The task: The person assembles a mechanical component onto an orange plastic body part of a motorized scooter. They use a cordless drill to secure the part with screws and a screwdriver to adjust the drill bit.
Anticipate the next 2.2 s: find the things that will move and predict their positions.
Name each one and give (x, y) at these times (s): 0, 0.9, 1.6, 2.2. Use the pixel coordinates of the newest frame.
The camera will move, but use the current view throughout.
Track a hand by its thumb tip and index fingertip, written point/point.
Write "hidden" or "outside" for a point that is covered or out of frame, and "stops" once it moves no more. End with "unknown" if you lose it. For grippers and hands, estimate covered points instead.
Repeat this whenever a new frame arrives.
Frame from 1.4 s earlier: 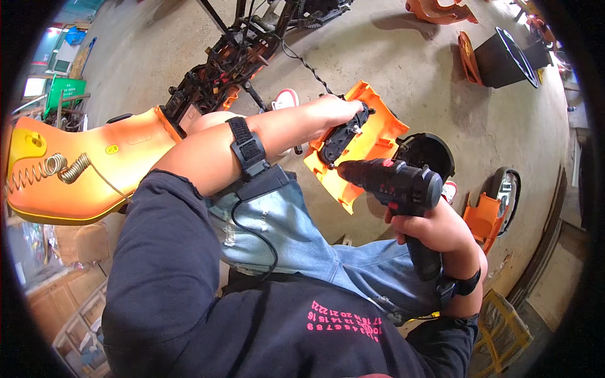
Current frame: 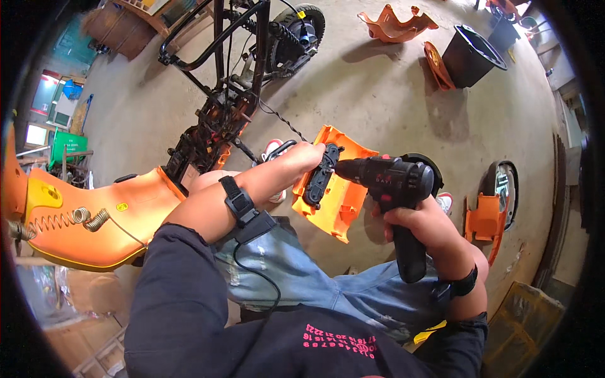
black cordless drill: (394, 186) (383, 181) stops
left hand: (322, 147)/(323, 161) (333, 153)/(334, 162) unknown
right hand: (390, 219)/(379, 190) (378, 210)/(370, 191) stops

